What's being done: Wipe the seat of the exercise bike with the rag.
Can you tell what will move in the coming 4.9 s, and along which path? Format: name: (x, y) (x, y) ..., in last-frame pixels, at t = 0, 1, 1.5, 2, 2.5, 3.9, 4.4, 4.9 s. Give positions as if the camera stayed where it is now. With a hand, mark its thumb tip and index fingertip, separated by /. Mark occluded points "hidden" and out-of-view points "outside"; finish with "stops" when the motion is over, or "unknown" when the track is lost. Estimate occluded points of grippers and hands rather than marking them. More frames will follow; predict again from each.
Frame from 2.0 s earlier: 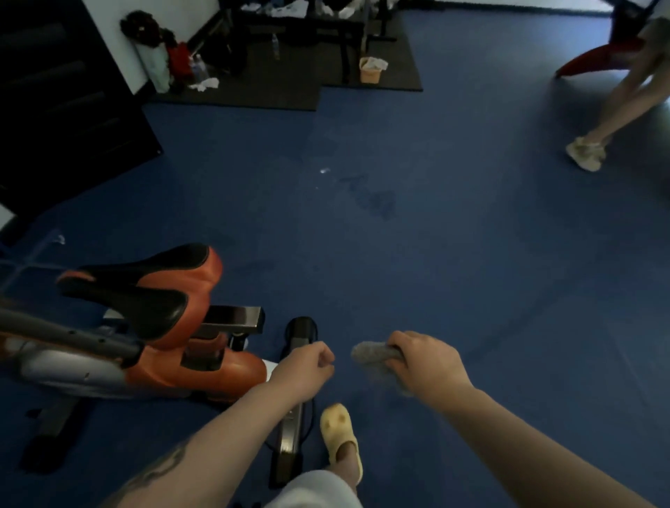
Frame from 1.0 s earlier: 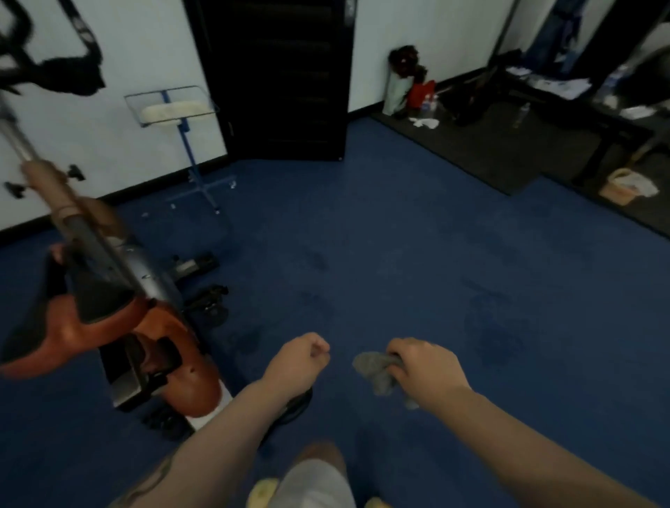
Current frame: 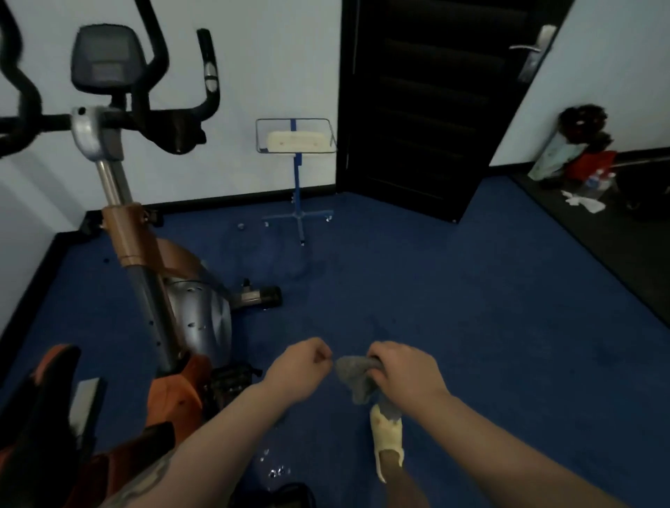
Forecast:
gray rag: (362, 379) (266, 171) (161, 107) (164, 121) (168, 114) (176, 117) (180, 122) (185, 125)
left hand: (328, 358)/(330, 356) (218, 189)/(221, 185) (128, 106)/(147, 113) (132, 110)/(156, 122) (144, 110)/(159, 128) (140, 105)/(161, 121) stops
right hand: (367, 362)/(368, 358) (264, 154)/(274, 157) (160, 134)/(173, 129) (166, 121)/(162, 110) (173, 110)/(172, 104) (170, 106)/(188, 119) (175, 108)/(197, 122) (183, 105)/(198, 119)

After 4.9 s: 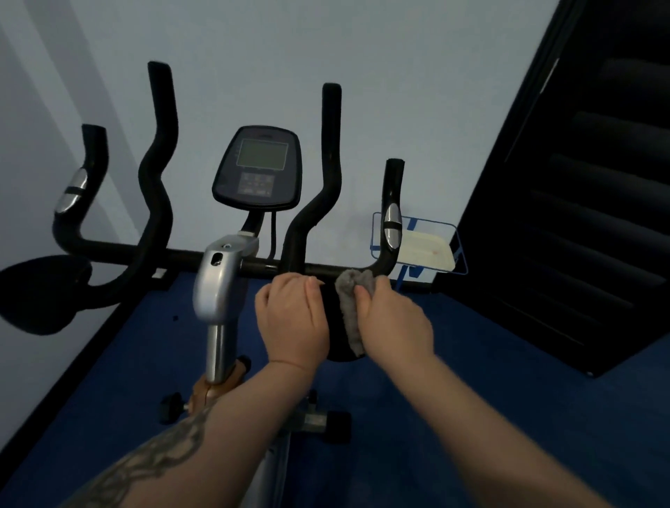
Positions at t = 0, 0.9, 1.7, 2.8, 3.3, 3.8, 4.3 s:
gray rag: (352, 304) (347, 293) (356, 299) (345, 288) (354, 296) (349, 292) (354, 289)
right hand: (361, 279)/(370, 292) (354, 266)/(359, 282) (363, 290)/(368, 298) (355, 274)/(365, 289) (362, 290)/(374, 307) (360, 282)/(371, 299) (361, 270)/(361, 269)

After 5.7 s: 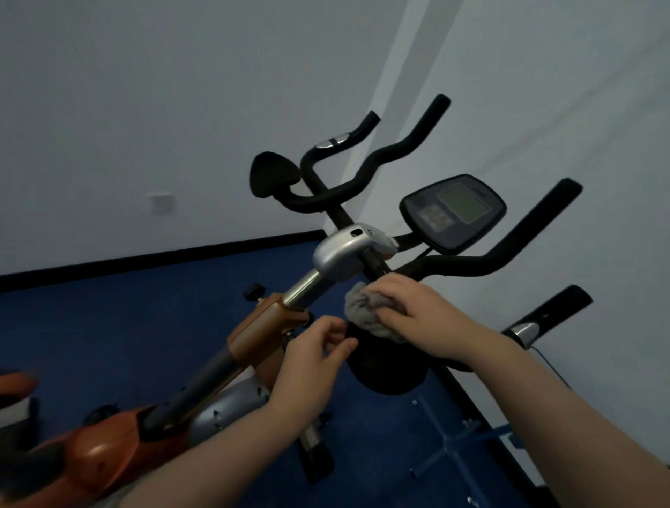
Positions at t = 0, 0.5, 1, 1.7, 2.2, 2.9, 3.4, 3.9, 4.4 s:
gray rag: (370, 311) (364, 324) (387, 317) (406, 342) (396, 360) (391, 367) (406, 333) (405, 343) (473, 412)
left hand: (353, 340)/(356, 331) (346, 334)/(355, 330) (369, 296)/(387, 300) (405, 304)/(423, 313) (415, 297)/(420, 312) (411, 292)/(416, 308) (404, 286)/(412, 297) (399, 283)/(402, 298) (374, 316)/(392, 299)
right hand: (373, 310)/(359, 295) (363, 326)/(362, 317) (393, 315)/(386, 313) (416, 350)/(416, 353) (385, 367)/(391, 371) (382, 374)/(394, 380) (437, 330)/(438, 330) (432, 328)/(435, 333) (494, 373)/(480, 375)

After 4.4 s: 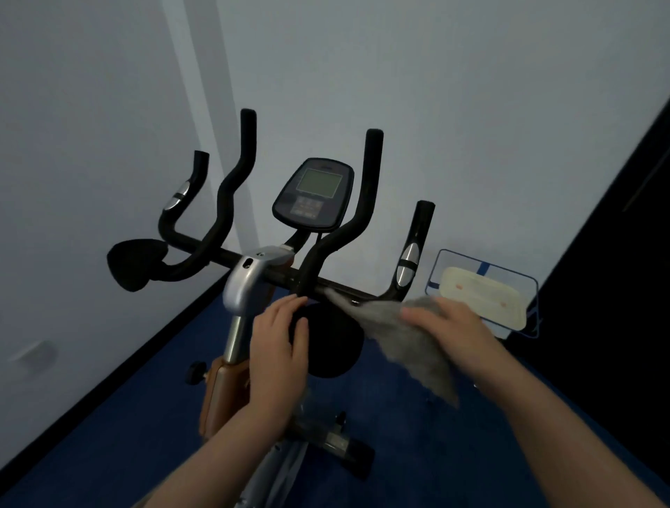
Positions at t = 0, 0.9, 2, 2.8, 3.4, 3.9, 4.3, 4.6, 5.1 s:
gray rag: (403, 338) (387, 296) (348, 300) (333, 293) (338, 297) (389, 292) (410, 249) (416, 253) (423, 243)
left hand: (302, 321)/(306, 298) (340, 304)/(353, 305) (341, 301)/(344, 297) (301, 302)/(306, 308) (302, 304)/(305, 308) (377, 277)/(372, 266) (384, 281)/(379, 286) (386, 272)/(383, 295) (392, 268)/(394, 291)
right hand: (398, 303)/(393, 310) (381, 270)/(377, 260) (356, 292)/(364, 294) (330, 296)/(335, 292) (346, 294)/(348, 291) (395, 278)/(389, 277) (416, 242)/(407, 242) (417, 241)/(409, 241) (413, 229)/(410, 227)

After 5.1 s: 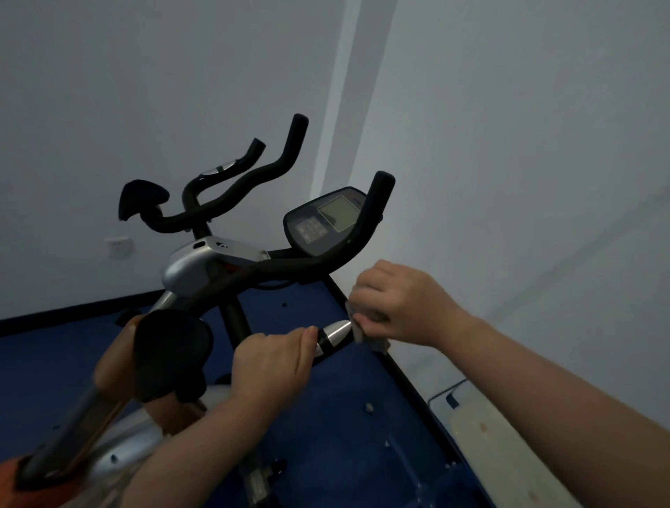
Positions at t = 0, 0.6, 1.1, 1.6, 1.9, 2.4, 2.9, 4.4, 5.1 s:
gray rag: (364, 328) (359, 314) (358, 314) (348, 315) (353, 322) (379, 287) (383, 283) (294, 332) (285, 351)
left hand: (306, 332)/(296, 359) (312, 316)/(295, 358) (313, 318)/(295, 364) (315, 348)/(323, 331) (315, 349)/(324, 342) (303, 345)/(296, 367) (307, 335)/(294, 363) (282, 336)/(290, 342) (192, 302)/(203, 309)
right hand: (358, 304)/(363, 301) (356, 282)/(364, 287) (356, 281)/(362, 292) (353, 310)/(351, 296) (374, 317)/(405, 299) (389, 271)/(414, 270) (372, 282)/(406, 258) (306, 317)/(317, 329) (291, 371)/(309, 350)

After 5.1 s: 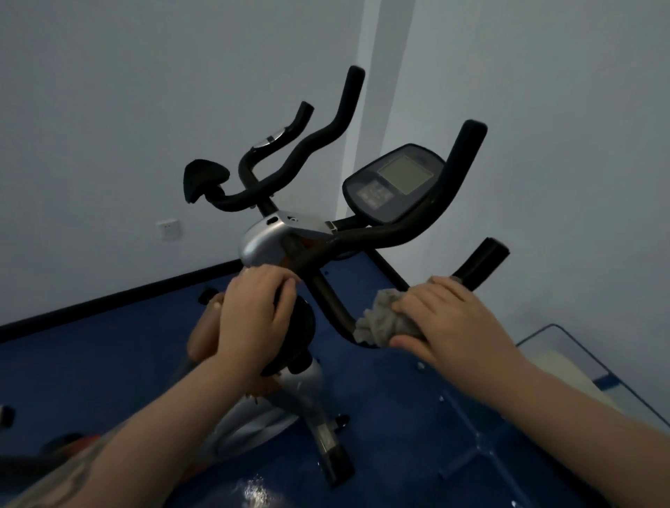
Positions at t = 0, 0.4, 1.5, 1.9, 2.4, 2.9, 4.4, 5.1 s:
gray rag: (383, 319) (340, 306) (365, 326) (380, 322) (417, 297) (421, 299) (394, 313) (445, 281)
left hand: (286, 278)/(296, 283) (270, 277)/(281, 275) (303, 294)/(311, 296) (321, 290)/(325, 296) (324, 295)/(324, 310) (363, 284)/(365, 294) (349, 274)/(348, 297) (386, 276)/(387, 290)
right hand: (394, 339)/(406, 317) (332, 306)/(348, 285) (372, 328)/(378, 314) (385, 318)/(386, 296) (434, 278)/(436, 274) (436, 297)/(431, 279) (381, 312)/(385, 306) (457, 261)/(462, 255)

